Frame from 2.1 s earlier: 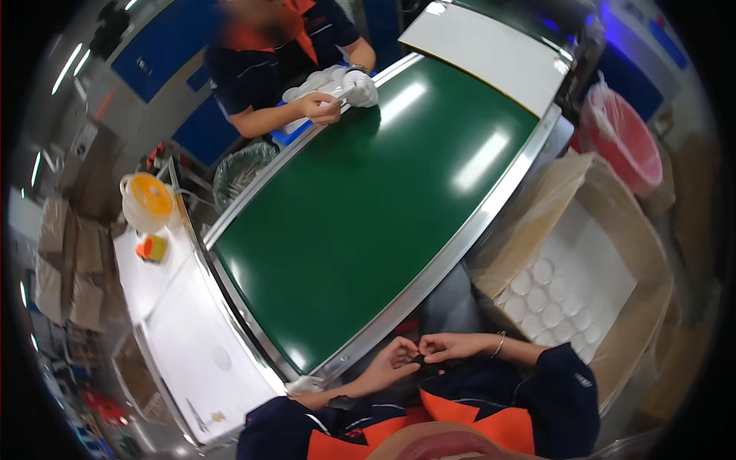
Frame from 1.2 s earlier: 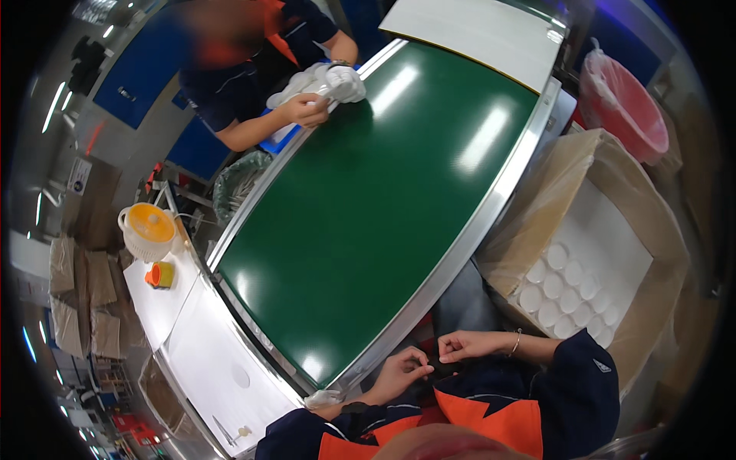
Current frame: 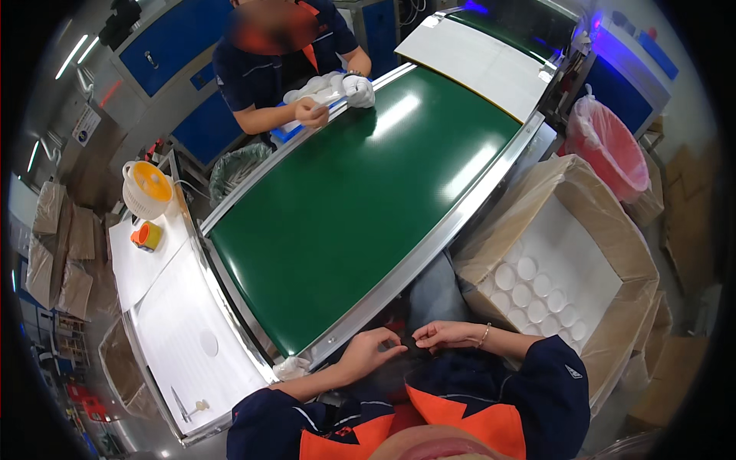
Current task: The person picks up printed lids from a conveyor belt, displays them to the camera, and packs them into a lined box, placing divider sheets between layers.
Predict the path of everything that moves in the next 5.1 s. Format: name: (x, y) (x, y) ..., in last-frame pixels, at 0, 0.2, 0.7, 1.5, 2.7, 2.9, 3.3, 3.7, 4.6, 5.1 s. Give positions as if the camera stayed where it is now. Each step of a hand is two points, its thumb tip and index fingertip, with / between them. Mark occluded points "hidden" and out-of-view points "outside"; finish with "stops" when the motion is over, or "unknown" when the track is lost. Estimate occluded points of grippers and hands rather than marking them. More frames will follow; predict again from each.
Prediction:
left hand: (404, 350)/(397, 342) (402, 350)/(400, 336) (405, 356)/(402, 347) (399, 356)/(395, 355) (406, 351)/(400, 345) (406, 352)/(401, 348) (403, 346)/(399, 345) (404, 341)/(399, 339) (405, 344)/(400, 330) (397, 339)/(406, 328)
right hand: (417, 344)/(413, 348) (416, 340)/(417, 343) (414, 354)/(416, 352) (415, 367)/(423, 367) (414, 364)/(430, 348) (414, 366)/(428, 353) (416, 359)/(428, 347) (411, 345)/(414, 344) (423, 339)/(414, 335) (413, 341)/(416, 353)

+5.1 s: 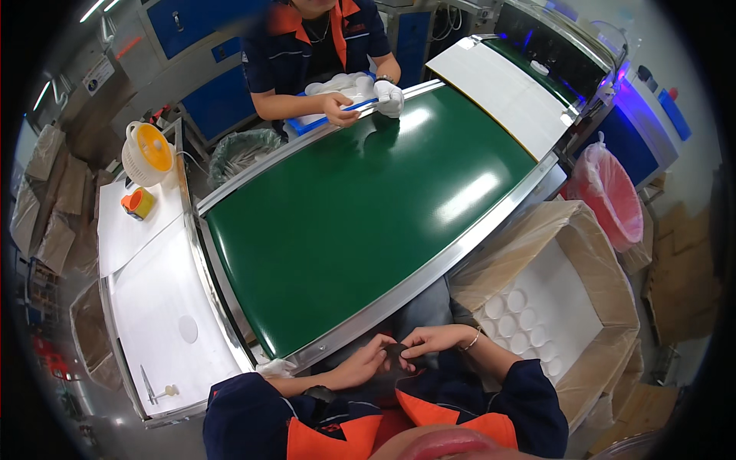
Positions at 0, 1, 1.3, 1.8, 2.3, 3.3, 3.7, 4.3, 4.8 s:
left hand: (385, 353)/(395, 344) (394, 369)/(393, 374) (397, 367)/(396, 378) (394, 358)/(399, 356) (397, 365)/(403, 363) (388, 368)/(396, 348) (391, 372)/(394, 359) stops
right hand: (403, 358)/(403, 369) (398, 363)/(396, 361) (406, 373)/(407, 358) (397, 374)/(422, 362) (400, 375)/(409, 373) (403, 363)/(403, 360) (406, 362)/(408, 366) stops

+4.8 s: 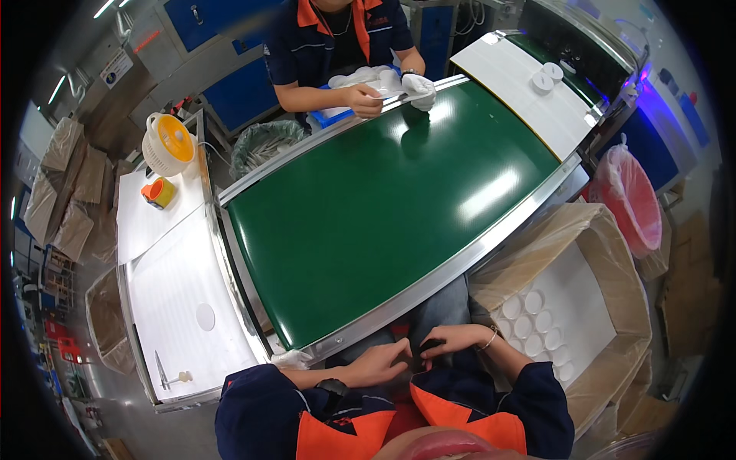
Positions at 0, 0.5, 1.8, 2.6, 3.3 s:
right hand: (424, 358)/(422, 362) (424, 357)/(424, 361) (187, 391)/(164, 371) (419, 371)/(426, 369) (422, 365)/(437, 362)

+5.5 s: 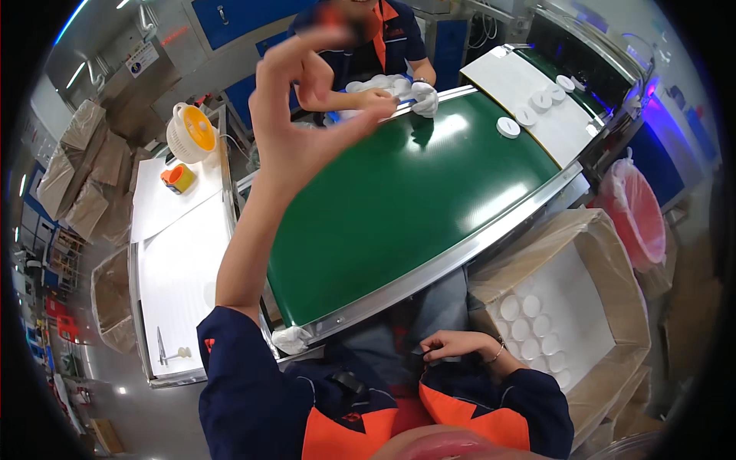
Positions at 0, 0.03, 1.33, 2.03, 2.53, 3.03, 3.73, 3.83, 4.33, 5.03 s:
left hand: (396, 107)/(350, 25) (398, 97)/(350, 18) (409, 365)/(416, 352) (404, 361)/(414, 347) (404, 367)/(413, 357) (406, 359)/(408, 350) (402, 361)/(408, 351) (405, 360)/(410, 351) (399, 364)/(406, 353) (401, 358)/(404, 350)
right hand: (423, 359)/(435, 357) (422, 359)/(435, 356) (419, 357)/(423, 352) (422, 361)/(424, 355) (413, 358)/(406, 347) (411, 350)/(403, 355) (415, 368)/(411, 366) (416, 369)/(412, 368) (410, 373)/(412, 372) (416, 365)/(412, 355)

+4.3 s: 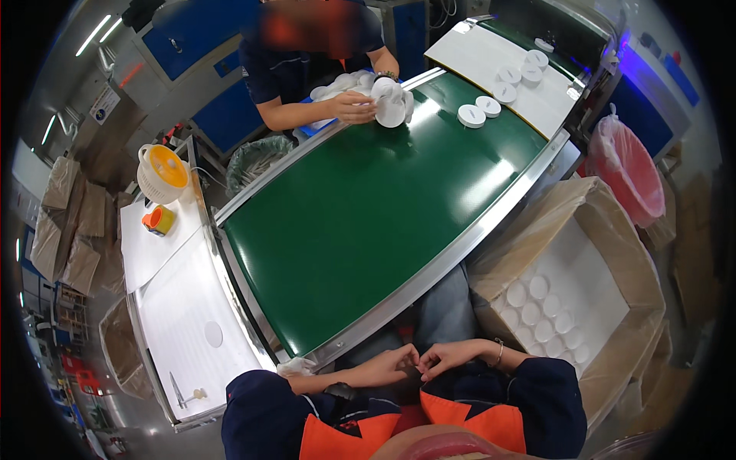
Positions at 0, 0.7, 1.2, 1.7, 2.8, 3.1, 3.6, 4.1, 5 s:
white round plastic lid: (391, 112) (391, 112) (391, 112) (391, 112) (391, 112) (391, 112) (391, 112) (391, 112) (433, 163)
white round plastic lid: (471, 115) (471, 115) (471, 115) (471, 115) (471, 115) (471, 115) (471, 115) (471, 115) (476, 151)
left hand: (410, 373)/(415, 361) (410, 369)/(412, 360) (411, 366)/(409, 353) (407, 344)/(404, 342) (415, 351)/(410, 352) (419, 367)/(412, 355) (402, 369)/(405, 391) (418, 359)/(420, 349) (422, 364)/(420, 360)
right hand: (422, 381)/(425, 379) (427, 371)/(422, 362) (425, 370)/(422, 359) (422, 371)/(432, 366) (429, 353)/(426, 358) (432, 354)/(422, 355) (433, 342)/(424, 342) (414, 333)/(409, 330) (448, 154)/(471, 144)

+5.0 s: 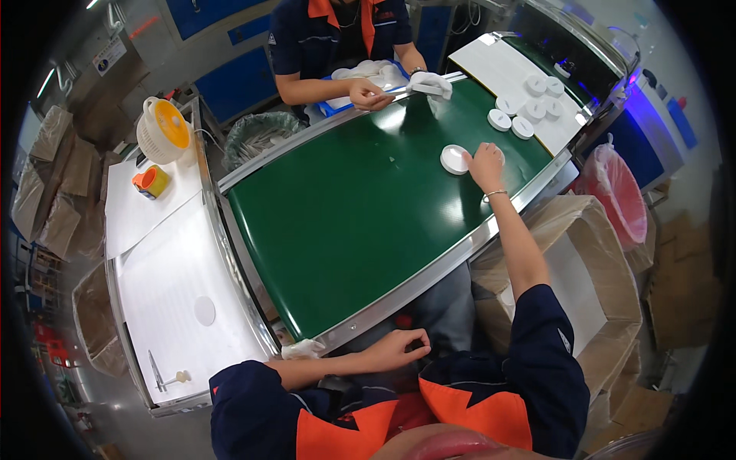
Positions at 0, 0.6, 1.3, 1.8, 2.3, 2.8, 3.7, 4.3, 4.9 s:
white round plastic lid: (455, 160) (448, 160) (444, 161) (431, 158) (427, 162) (421, 164) (414, 167) (410, 169) (402, 173)
white round plastic lid: (493, 155) (479, 154) (476, 159) (464, 153) (459, 156) (457, 157) (451, 160) (445, 161) (439, 165)
white round plastic lid: (428, 85) (428, 85) (428, 85) (441, 129) (438, 133) (435, 135) (427, 139) (424, 139) (421, 142)
right hand: (461, 154)/(483, 148) (459, 156)/(467, 146) (456, 157)/(457, 135) (430, 150)/(429, 133) (424, 153)/(425, 131) (420, 154)/(423, 135) (413, 158)/(418, 139) (419, 167)/(426, 156) (398, 171)/(410, 155)

